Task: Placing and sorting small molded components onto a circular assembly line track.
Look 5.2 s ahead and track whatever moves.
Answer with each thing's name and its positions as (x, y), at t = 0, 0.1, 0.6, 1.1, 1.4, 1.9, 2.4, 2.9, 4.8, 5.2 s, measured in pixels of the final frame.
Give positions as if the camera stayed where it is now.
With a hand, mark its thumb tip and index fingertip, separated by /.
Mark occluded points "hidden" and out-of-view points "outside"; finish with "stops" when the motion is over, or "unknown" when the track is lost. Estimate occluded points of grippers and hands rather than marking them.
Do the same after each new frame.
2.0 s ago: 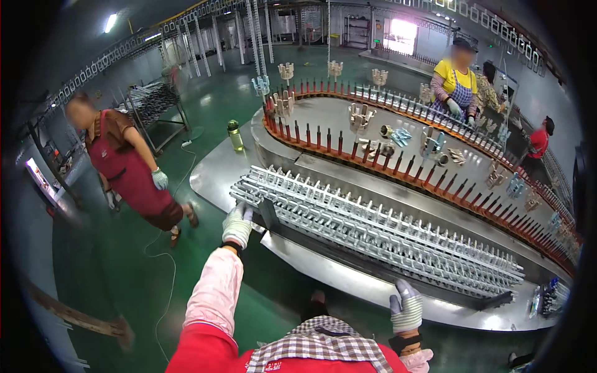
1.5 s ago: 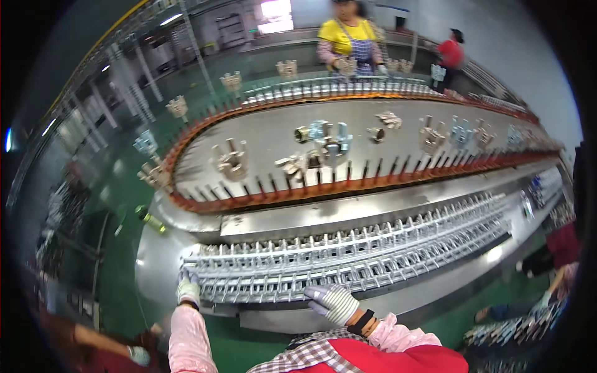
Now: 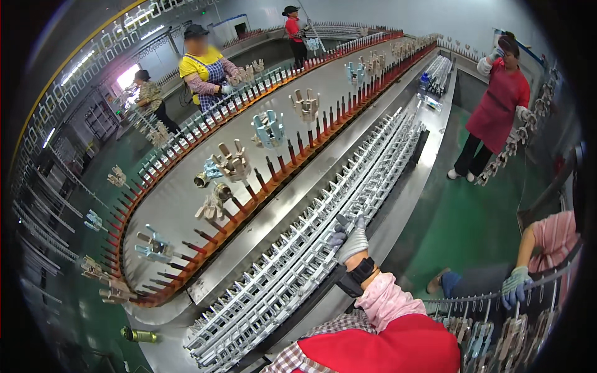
long silver peg rack: (322, 256) (325, 255) (344, 244) (347, 232) (347, 234) (340, 237) (349, 225) (350, 231) (373, 197) (370, 173)
light blue pronged component: (268, 129) (268, 129) (268, 129) (268, 129) (268, 129) (268, 129) (235, 139) outside (404, 179) (398, 161)
beige pronged component: hidden hidden hidden hidden hidden (365, 63) (365, 63) (365, 63) (356, 54) (409, 122)
left hand: outside outside outside/(223, 372) (248, 365)/(234, 366) (260, 351)/(253, 352) (281, 259)/(259, 262) (263, 168)/(257, 171) (284, 39)/(246, 66) (400, 204)/(386, 204) (407, 194)/(395, 189)
right hand: (364, 215)/(342, 219) (366, 212)/(344, 216) (389, 195)/(370, 201) (395, 177)/(376, 182) (397, 177)/(379, 180) (401, 153)/(400, 140) (391, 147)/(388, 139) (397, 121)/(392, 120) (365, 80)/(359, 84) (412, 148)/(403, 147)

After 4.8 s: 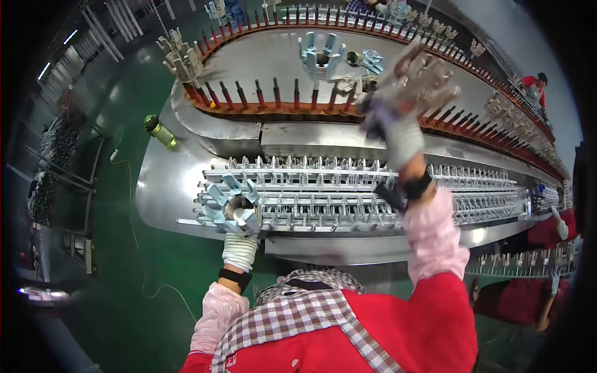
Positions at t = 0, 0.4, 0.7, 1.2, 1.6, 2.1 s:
long silver peg rack: (354, 222) (379, 219) (382, 226) (405, 217) (390, 220) (373, 217)
light blue pronged component: (233, 205) (234, 196) (229, 197) (229, 197) (225, 207) (219, 206)
beige pronged component: (417, 82) (337, 206) (307, 197) (296, 199) (273, 212) (277, 212)
beige pronged component: hidden hidden (516, 112) (516, 112) (481, 95) (493, 87)
left hand: (246, 219)/(247, 207) (254, 223)/(255, 210) (251, 222)/(252, 215) (251, 220)/(243, 211) (241, 225)/(240, 222) (242, 232)/(238, 227)
right hand: (374, 119)/(369, 118) (317, 223)/(317, 211) (303, 217)/(316, 204) (399, 187)/(397, 173) (467, 117)/(471, 118) (455, 97)/(448, 101)

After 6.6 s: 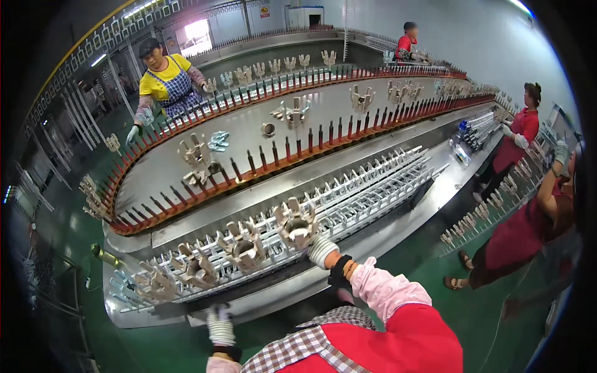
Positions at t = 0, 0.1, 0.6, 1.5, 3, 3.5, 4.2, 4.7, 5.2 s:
long silver peg rack: (294, 250) (294, 250) (334, 237) (358, 221) (347, 231) (354, 243) (373, 209) (381, 192) (413, 179)
light blue pronged component: (119, 283) (119, 283) (133, 283) (154, 270) (140, 294) (148, 300) (173, 263) hidden hidden
beige pronged component: (156, 283) (156, 283) (160, 284) (183, 270) (166, 293) (174, 302) (204, 264) hidden hidden
beige pronged component: (194, 268) (194, 268) (194, 280) (228, 264) (200, 287) (207, 296) (243, 253) hidden hidden
beige pronged component: (243, 249) (243, 249) (233, 270) (271, 248) (240, 272) (248, 282) (285, 239) (317, 229) (353, 216)
beige pronged component: (297, 226) (299, 228) (281, 252) (325, 225) (284, 254) (286, 266) (328, 219) (359, 209) (391, 197)
beige pronged component: (362, 99) (362, 99) (362, 99) (388, 143) (313, 243) (320, 257) (353, 209) (355, 192) (387, 187)
beige pronged component: hidden hidden hidden hidden (423, 88) (411, 90) (450, 139) (418, 164) (429, 165)
left hand: (218, 303)/(218, 302) (275, 289)/(274, 284) (307, 256)/(297, 254) (348, 238)/(339, 233) (313, 255)/(302, 254) (324, 274)/(310, 274) (352, 238)/(345, 235) (375, 229)/(365, 226) (405, 212)/(387, 219)
right hand: (309, 247)/(308, 246) (312, 252)/(308, 238) (388, 124)/(391, 120) (390, 159)/(387, 158) (426, 110)/(425, 108) (411, 102)/(410, 105) (447, 161)/(440, 160) (420, 179)/(415, 183) (430, 182)/(424, 179)

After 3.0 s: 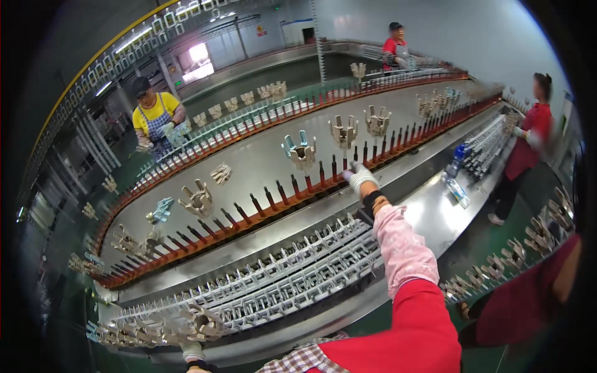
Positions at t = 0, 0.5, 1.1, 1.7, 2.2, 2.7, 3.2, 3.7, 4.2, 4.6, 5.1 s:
long silver peg rack: (252, 312) (265, 321) (273, 298) (274, 287) (308, 281) (307, 298) (312, 309) (331, 314) (334, 310) (335, 302) (333, 301)
light blue pronged component: (93, 331) (98, 335) (100, 321) hidden hidden hidden (133, 361) (143, 367) stops
beige pronged component: (107, 334) (112, 340) (118, 325) hidden hidden hidden (152, 360) (165, 367) stops
beige pronged component: (123, 336) (128, 342) (138, 324) hidden hidden hidden (176, 357) (189, 362) stops
beige pronged component: (143, 334) (148, 341) (162, 322) (169, 326) (178, 330) (190, 336) (208, 349) (220, 356) (224, 354) (221, 347) (221, 349)
beige pronged component: (169, 330) (173, 338) (195, 314) (203, 319) (214, 325) (229, 333) (249, 336) (260, 342) (264, 339) (264, 333) (265, 333)
beige pronged component: (202, 324) (209, 335) (237, 302) (226, 294) (244, 302) (269, 312) (286, 314) (304, 321) (305, 317) (304, 310) (305, 307)
beige pronged component: (343, 132) (339, 133) (335, 252) (284, 279) (302, 283) (334, 279) (343, 281) (363, 286) (367, 279) (366, 273) (366, 274)
beige pronged component: hidden hidden hidden hidden hidden (463, 103) (463, 103) (400, 117) (414, 95) (454, 205) (446, 229)
left hand: (195, 335)/(191, 331) (208, 351)/(200, 347) (220, 333)/(217, 328) (235, 335)/(225, 329) (248, 336)/(219, 339) (307, 337)/(289, 328) (304, 325)/(297, 321) (300, 332)/(302, 319) (325, 325)/(313, 315) (328, 323)/(317, 318) (327, 323)/(322, 321)
right hand: (344, 172)/(350, 165) (337, 154)/(337, 157) (331, 283)/(320, 277) (298, 293)/(298, 293) (313, 298)/(307, 291) (343, 301)/(341, 293) (414, 193)/(404, 183) (389, 140)/(391, 139) (391, 122)/(382, 123) (425, 237)/(419, 240) (413, 254)/(407, 250)

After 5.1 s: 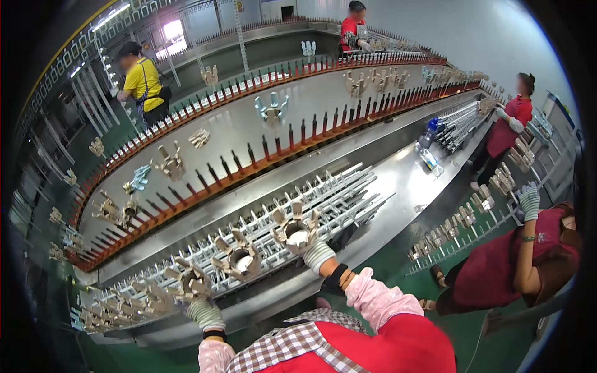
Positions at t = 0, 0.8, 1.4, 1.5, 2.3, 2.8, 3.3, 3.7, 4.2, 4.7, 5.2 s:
long silver peg rack: (219, 280) (220, 292) (242, 299) (238, 301) (244, 264) (254, 269) (325, 318) (450, 265) (478, 220) (522, 188) hidden
light blue pronged component: (76, 318) (89, 317) (102, 302) (99, 310) (97, 316) (67, 341) hidden hidden hidden hidden hidden
beige pronged component: (91, 318) (106, 318) (120, 307) (117, 314) (117, 315) (88, 337) hidden hidden hidden hidden hidden
beige pronged component: (106, 314) (122, 316) (140, 310) (137, 316) (137, 309) (109, 330) hidden hidden hidden hidden hidden
beige pronged component: (127, 308) (142, 314) (163, 311) (161, 314) (160, 299) (138, 319) hidden hidden hidden hidden hidden
beige pronged component: (154, 297) (165, 309) (190, 308) (187, 311) (188, 286) (173, 303) hidden hidden hidden hidden hidden
beige pronged component: (190, 281) (196, 298) (219, 302) (216, 305) (221, 268) (221, 275) (298, 339) (439, 281) (462, 223) hidden hidden
beige pronged component: (240, 258) (239, 282) (260, 289) (255, 291) (262, 245) (283, 241) (347, 290) (446, 251) (473, 206) hidden hidden
beige pronged component: (296, 230) (306, 240) (330, 247) (325, 248) (337, 201) (381, 196) (486, 220) (540, 191) (513, 178) hidden hidden
beige pronged component: (380, 80) (380, 80) (377, 82) (377, 72) (388, 169) (416, 172) (533, 170) hidden (553, 144) hidden hidden
left hand: (208, 299)/(205, 296) (215, 299)/(200, 291) (244, 291)/(233, 290) (244, 303)/(231, 302) (240, 282)/(235, 279) (235, 294)/(226, 284) (285, 310)/(274, 302) (401, 282)/(391, 275) (453, 238)/(444, 240) (494, 258)/(495, 253) (384, 316)/(375, 310)
right hand: (297, 247)/(294, 242) (367, 123)/(369, 117) (363, 102)/(365, 104) (358, 92)/(355, 93) (371, 212)/(371, 212) (381, 207)/(377, 204) (452, 190)/(453, 182) (521, 163)/(522, 156) (551, 162)/(556, 150) (553, 168)/(556, 160) (467, 214)/(465, 203)

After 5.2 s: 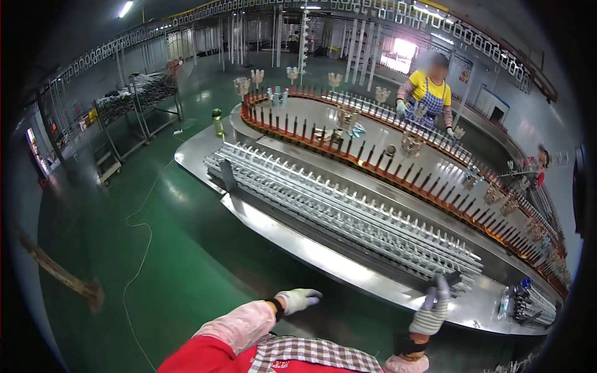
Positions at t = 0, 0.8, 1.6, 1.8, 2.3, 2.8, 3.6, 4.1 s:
long silver peg rack: (326, 219) (295, 199) (301, 203) (306, 204) (326, 191) (341, 211) (378, 228) (401, 232)
left hand: (318, 301)/(320, 296) (213, 164)/(208, 158) (233, 152)/(228, 149) (225, 149)/(224, 147) (196, 140)/(194, 138) (200, 160)/(196, 157) (222, 150)/(220, 152) (233, 166)/(235, 167)
right hand: (432, 291)/(439, 279) (282, 203)/(282, 194) (273, 184)/(276, 180) (265, 192)/(269, 187) (362, 218)/(355, 209) (373, 229)/(365, 225) (398, 240)/(387, 233) (439, 249)/(445, 249)

